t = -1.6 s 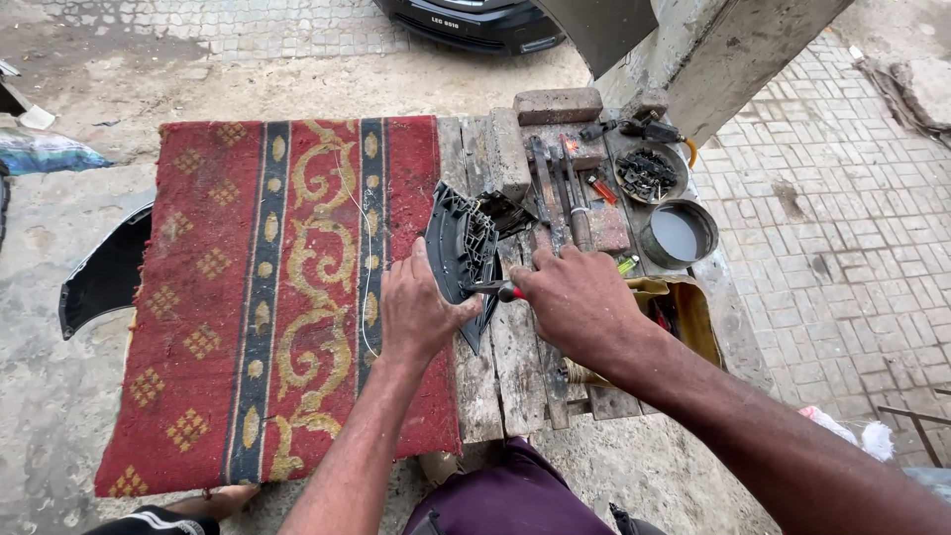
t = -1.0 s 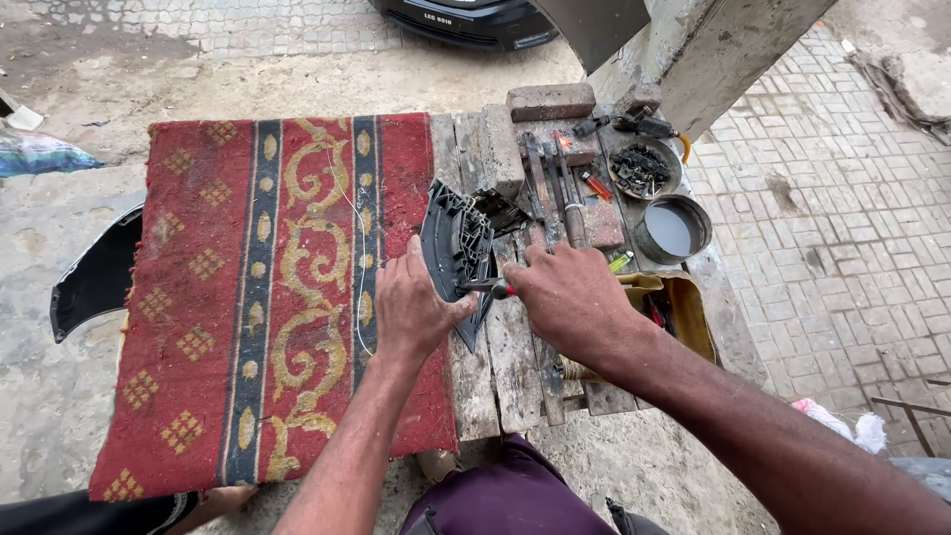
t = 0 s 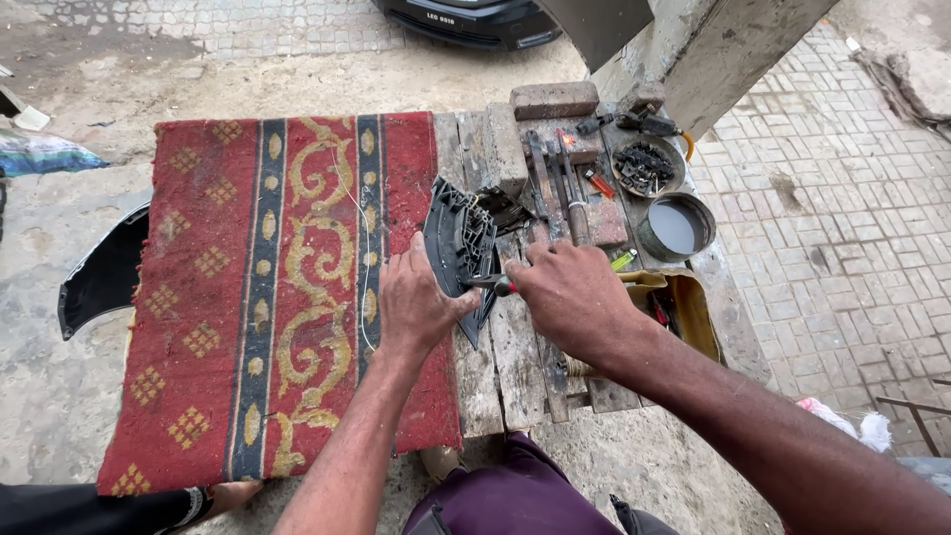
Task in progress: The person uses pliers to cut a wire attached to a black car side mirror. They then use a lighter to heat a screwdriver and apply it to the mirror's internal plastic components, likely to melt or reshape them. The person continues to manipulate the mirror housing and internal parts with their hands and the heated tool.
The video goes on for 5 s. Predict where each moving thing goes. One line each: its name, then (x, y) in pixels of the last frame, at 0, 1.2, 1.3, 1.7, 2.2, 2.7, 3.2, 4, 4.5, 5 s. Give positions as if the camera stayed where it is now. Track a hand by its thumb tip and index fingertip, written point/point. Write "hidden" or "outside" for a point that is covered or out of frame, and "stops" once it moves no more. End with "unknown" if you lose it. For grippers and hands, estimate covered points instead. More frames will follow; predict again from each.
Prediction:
black car side mirror: (462, 248) (462, 247) (462, 248) (463, 247) (464, 247) (465, 245) (463, 245) (478, 233) stops
red-handled needle-nose pliers: (504, 284) (502, 282) (502, 283) (503, 283) (504, 281) (507, 280) (564, 242) (513, 375) stops
left hand: (479, 296)/(418, 235) (480, 294)/(417, 235) (481, 296)/(418, 234) (480, 297)/(419, 234) (482, 296)/(420, 234) (485, 294)/(422, 231) (480, 288)/(417, 234) (487, 270)/(429, 214) stops
right hand: (541, 291)/(528, 285) (542, 285)/(526, 283) (543, 285)/(527, 285) (544, 290)/(529, 285) (547, 290)/(532, 285) (552, 286)/(530, 279) (568, 274)/(563, 263) (570, 277)/(564, 275) (645, 223)/(667, 238) (641, 231)/(660, 245)

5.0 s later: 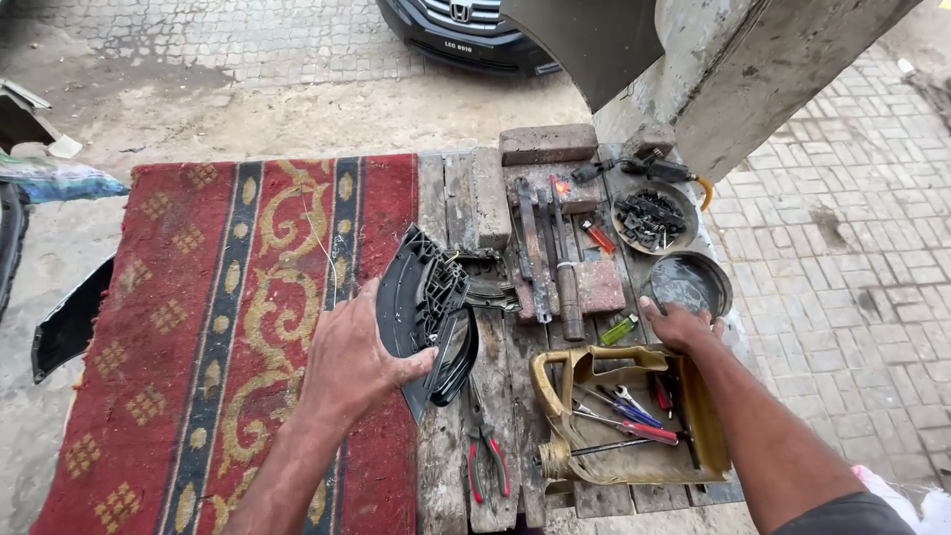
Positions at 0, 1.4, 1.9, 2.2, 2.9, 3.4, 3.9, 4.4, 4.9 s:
left hand: (438, 358)/(376, 285) (427, 375)/(380, 300) (433, 376)/(380, 298) (428, 369)/(379, 298) (426, 383)/(374, 305) stops
right hand: (641, 294)/(667, 306) (456, 405)/(421, 354) (459, 403)/(426, 353) (456, 404)/(421, 353) (460, 403)/(417, 357) (453, 414)/(410, 351) (450, 408)/(409, 348) (451, 416)/(408, 350) (457, 414)/(417, 379)

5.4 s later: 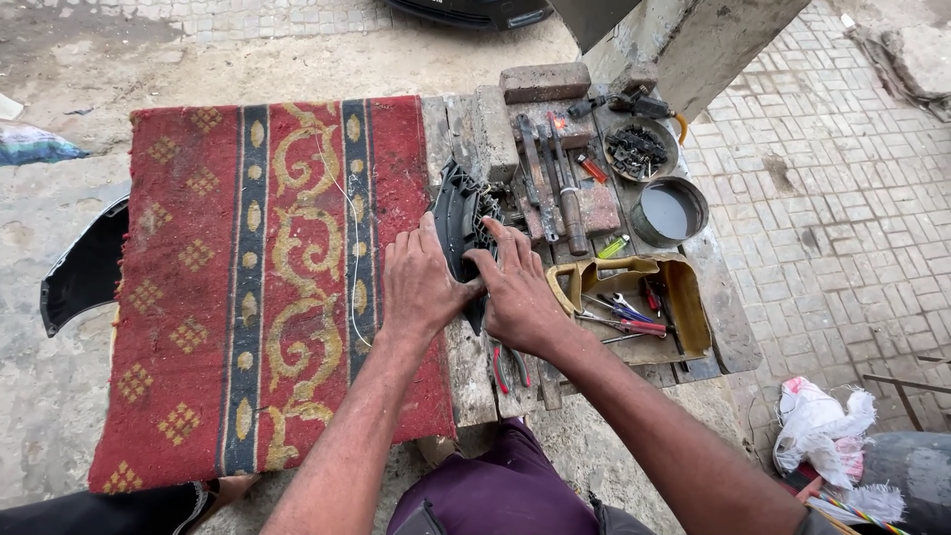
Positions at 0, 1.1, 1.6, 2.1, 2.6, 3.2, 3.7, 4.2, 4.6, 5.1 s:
left hand: (477, 279)/(428, 215) (466, 265)/(425, 215) (466, 276)/(422, 216) (471, 278)/(424, 214) (469, 266)/(429, 214) (471, 268)/(429, 216) (476, 275)/(426, 218) (471, 276)/(427, 220) (477, 287)/(423, 221) (458, 285)/(426, 219)
right hand: (502, 298)/(468, 260) (493, 307)/(457, 253) (494, 314)/(462, 271) (493, 305)/(464, 274) (499, 303)/(465, 255) (492, 306)/(462, 248) (496, 313)/(460, 242) (497, 324)/(464, 259) (499, 268)/(482, 250) (497, 284)/(479, 268)

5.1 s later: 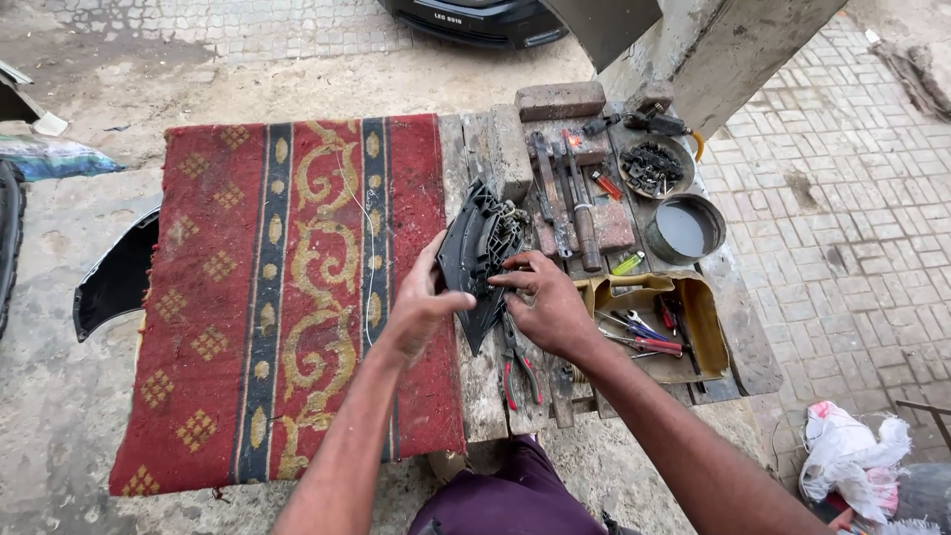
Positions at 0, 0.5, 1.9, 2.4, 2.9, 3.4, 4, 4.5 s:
black car side mirror: (480, 259) (468, 255) (466, 254) (465, 256) (462, 259) (455, 247) (469, 223) (471, 226)
red-handled needle-nose pliers: (517, 367) (517, 367) (517, 367) (517, 367) (518, 366) (633, 220) (650, 125) (631, 108)
left hand: (470, 299)/(440, 234) (441, 259)/(445, 259) (468, 277)/(464, 264) (460, 274)/(457, 262) (455, 274)/(454, 262) (434, 247)/(433, 242) (454, 210)/(448, 214) (459, 214)/(453, 217)
right hand: (508, 299)/(491, 282) (497, 299)/(476, 272) (513, 302)/(483, 295) (512, 349)/(521, 331) (487, 374)/(525, 355) (590, 261)/(595, 275) (621, 180)/(615, 168) (609, 155)/(609, 151)

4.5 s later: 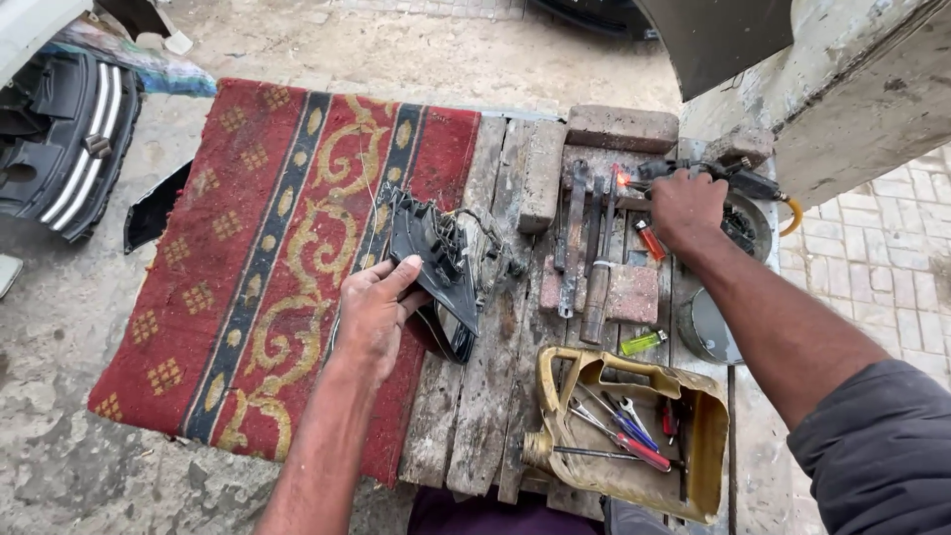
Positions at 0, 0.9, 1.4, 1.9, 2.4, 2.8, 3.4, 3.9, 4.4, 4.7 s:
black car side mirror: (435, 272) (436, 272) (435, 272) (436, 269) (433, 271) (432, 274) (428, 275) (421, 275) (430, 275) (416, 285)
red-handled needle-nose pliers: (654, 189) (659, 211) (660, 202) (661, 191) (649, 185) (640, 184) (649, 192) (584, 233) (522, 294) (498, 327)
left hand: (420, 259)/(421, 255) (422, 261)/(424, 253) (422, 260)/(425, 253) (424, 260)/(425, 253) (424, 261)/(426, 254) (421, 268)/(423, 260) (412, 282)/(418, 273) (397, 281)/(407, 275) (392, 281)/(404, 276) (403, 281)/(415, 275)
right hand: (665, 207)/(668, 202) (660, 219)/(664, 211) (658, 218)/(660, 204) (668, 206)/(669, 196) (660, 193)/(662, 197) (657, 191)/(661, 197) (657, 211)/(663, 207) (589, 246)/(594, 236) (555, 289)/(561, 283) (553, 309)/(559, 300)

